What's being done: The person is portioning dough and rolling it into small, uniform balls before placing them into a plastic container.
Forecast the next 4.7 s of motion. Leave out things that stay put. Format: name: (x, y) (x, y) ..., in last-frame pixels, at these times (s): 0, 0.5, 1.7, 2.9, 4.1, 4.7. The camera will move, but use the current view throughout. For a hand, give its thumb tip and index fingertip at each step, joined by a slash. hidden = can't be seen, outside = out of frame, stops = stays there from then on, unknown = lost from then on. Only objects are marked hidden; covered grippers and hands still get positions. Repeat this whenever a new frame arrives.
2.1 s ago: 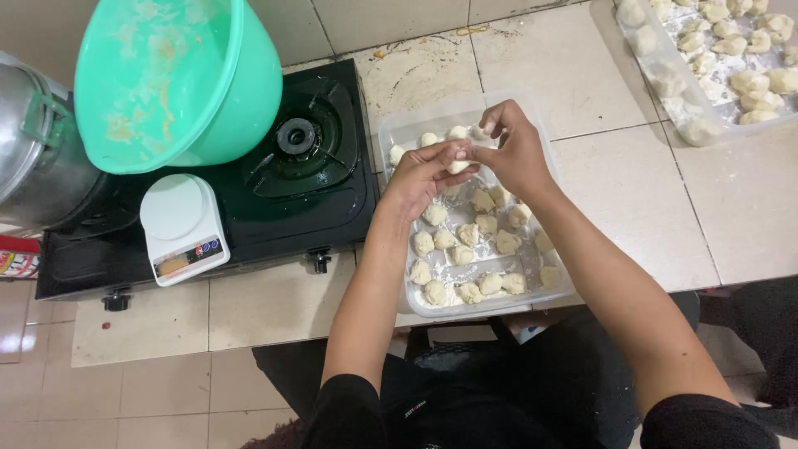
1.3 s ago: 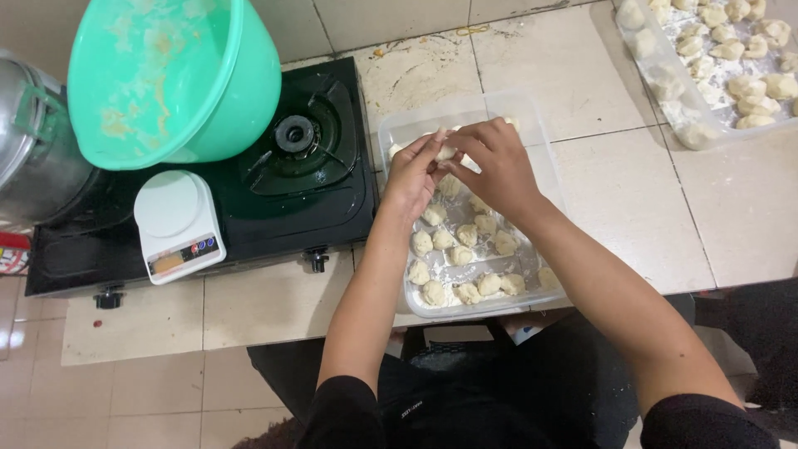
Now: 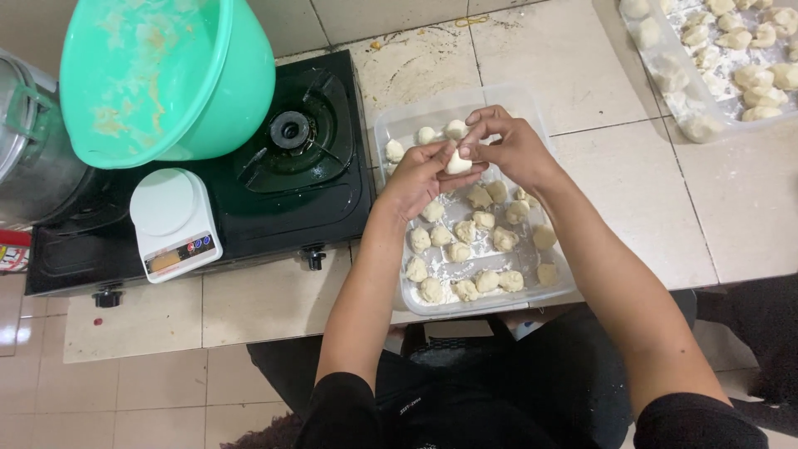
small dough ball: (458, 163) (459, 162) (443, 145) (442, 145) (444, 144) (454, 147)
left hand: (456, 141)/(472, 139) (463, 144)/(469, 137) (410, 123)/(439, 123) (433, 135)/(431, 135) (434, 133)/(442, 139) (449, 133)/(460, 143)
right hand: (459, 153)/(463, 145) (462, 148)/(470, 131) (445, 158)/(433, 128) (455, 133)/(465, 106) (440, 152)/(438, 125) (453, 134)/(448, 135)

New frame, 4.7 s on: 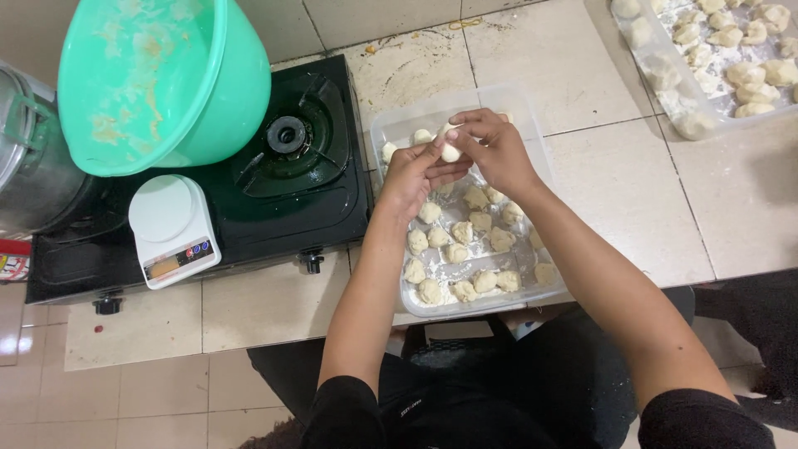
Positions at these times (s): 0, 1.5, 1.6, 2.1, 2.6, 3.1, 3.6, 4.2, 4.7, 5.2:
small dough ball: (450, 150) (424, 160) (421, 160) (415, 153) (428, 160) (432, 165) (417, 161) (413, 158) (406, 158) (420, 166)
left hand: (445, 135)/(456, 145) (419, 138)/(432, 133) (421, 135)/(428, 129) (413, 141)/(416, 120) (428, 138)/(436, 117) (439, 148)/(449, 120) (419, 126)/(433, 110) (409, 125)/(418, 111) (410, 133)/(417, 110) (430, 146)/(442, 120)
right hand: (448, 136)/(444, 138) (449, 141)/(448, 122) (448, 140)/(444, 126) (434, 158)/(428, 130) (436, 158)/(426, 148) (443, 156)/(462, 131) (426, 170)/(416, 150) (419, 182)/(413, 141) (421, 170)/(421, 130) (437, 149)/(428, 156)

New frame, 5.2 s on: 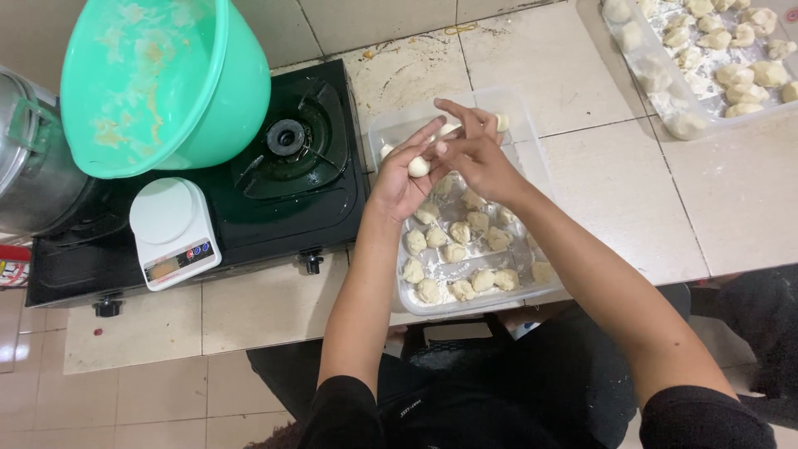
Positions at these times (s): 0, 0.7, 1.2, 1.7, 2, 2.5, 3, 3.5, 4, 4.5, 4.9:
small dough ball: (418, 166) (418, 158) (427, 159) (411, 165) (403, 169) (401, 168) (403, 163) (401, 166) (409, 173) (447, 163) (475, 156)
left hand: (427, 146)/(438, 121) (391, 122)/(436, 116) (392, 125)/(433, 121) (390, 130)/(418, 116) (390, 128)/(408, 112) (379, 124)/(423, 107) (371, 126)/(415, 108) (381, 122)/(418, 108) (365, 129)/(433, 108) (389, 130)/(414, 134) (399, 134)/(412, 141)
right hand: (434, 148)/(424, 156) (421, 174)/(410, 143) (431, 162)/(422, 145) (401, 191)/(393, 173) (403, 191)/(404, 131) (397, 195)/(400, 128) (406, 185)/(396, 150) (403, 195)/(397, 141) (407, 189)/(395, 169) (501, 143)/(500, 136) (506, 154)/(506, 155)

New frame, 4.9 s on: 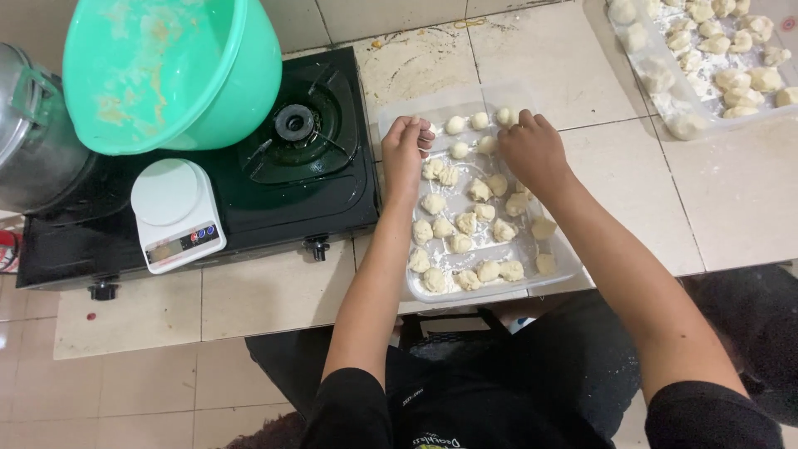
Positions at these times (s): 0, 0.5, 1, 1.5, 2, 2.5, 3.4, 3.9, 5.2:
small dough ball: (487, 146) (518, 140) stops
small dough ball: (431, 170) (441, 157) (453, 141) (440, 143) (439, 143) (437, 144) (456, 141) (462, 152) (459, 163)
left hand: (416, 121)/(428, 128) (451, 152)/(456, 159) (431, 123)/(452, 133) (445, 127)/(451, 110) (461, 133)/(469, 126) (402, 111)/(454, 112) (471, 142)/(475, 140) (484, 134)/(481, 155) (471, 145)/(478, 151)
right hand: (517, 145)/(517, 147) (447, 185)/(453, 176) (460, 144)/(455, 123) (441, 160)/(443, 114) (450, 157)/(459, 148) (449, 150)/(446, 133) (461, 155)/(461, 137) (461, 152)/(466, 141) (460, 160)/(472, 130)

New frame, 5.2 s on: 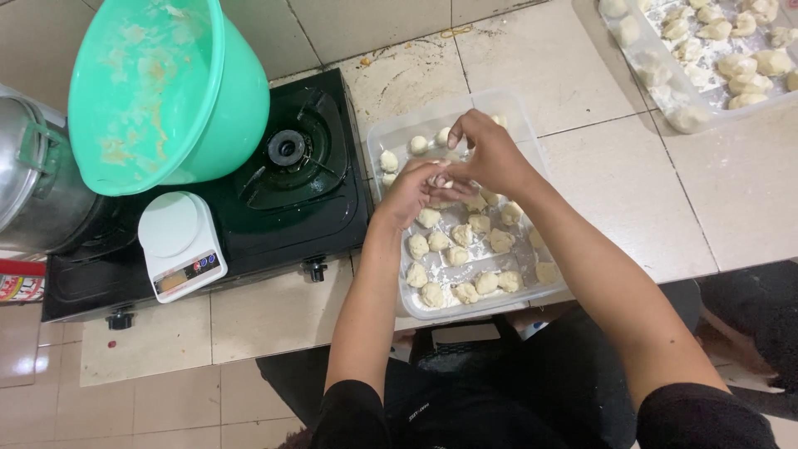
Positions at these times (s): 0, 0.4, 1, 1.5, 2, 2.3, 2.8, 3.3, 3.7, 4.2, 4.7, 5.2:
small dough ball: (440, 180) (440, 168) (434, 168) (429, 168) (431, 161) (431, 154) (437, 161) (438, 166) (431, 168) (444, 200) (429, 162) (443, 154)
left hand: (450, 162)/(459, 166) (441, 148)/(465, 169) (472, 185)/(478, 189) (403, 128)/(464, 156) (418, 139)/(442, 139) (429, 142)/(439, 136) (432, 141)/(455, 159) (436, 144)/(451, 153) (417, 135)/(451, 169) (457, 158)/(449, 208) (425, 142)/(442, 155) (437, 146)/(451, 141)
right hand: (444, 175)/(454, 145) (452, 145)/(452, 147) (446, 191)/(448, 162) (435, 181)/(423, 146) (439, 159)/(431, 144) (442, 151)/(437, 130) (443, 159)/(444, 137) (438, 160)/(442, 147) (442, 165)/(440, 157) (441, 198)/(439, 189) (447, 138)/(448, 128) (443, 144)/(441, 136)

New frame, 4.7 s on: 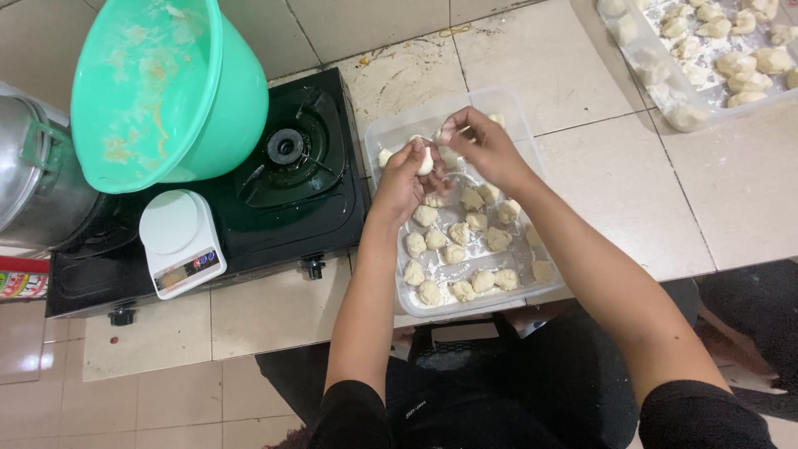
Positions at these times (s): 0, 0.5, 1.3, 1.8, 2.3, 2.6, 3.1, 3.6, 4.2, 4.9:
small dough ball: (424, 161) (437, 154) (417, 158) (421, 160) (421, 156) (424, 157) (410, 157) (390, 177) hidden hidden
left hand: (420, 141)/(437, 155) (431, 145)/(445, 140) (415, 144)/(420, 148) (415, 142)/(426, 138) (406, 137)/(423, 132) (415, 136)/(443, 138) (401, 119)/(436, 122) (369, 141)/(410, 120) (369, 192)/(418, 175) (353, 235)/(434, 191)
right hand: (441, 137)/(443, 127) (437, 144)/(435, 136) (425, 166)/(423, 149) (426, 171)/(423, 152) (426, 162)/(423, 150) (432, 158)/(426, 150) (407, 184)/(400, 136) (386, 210)/(367, 156) (391, 308)/(355, 235) (388, 331)/(359, 260)

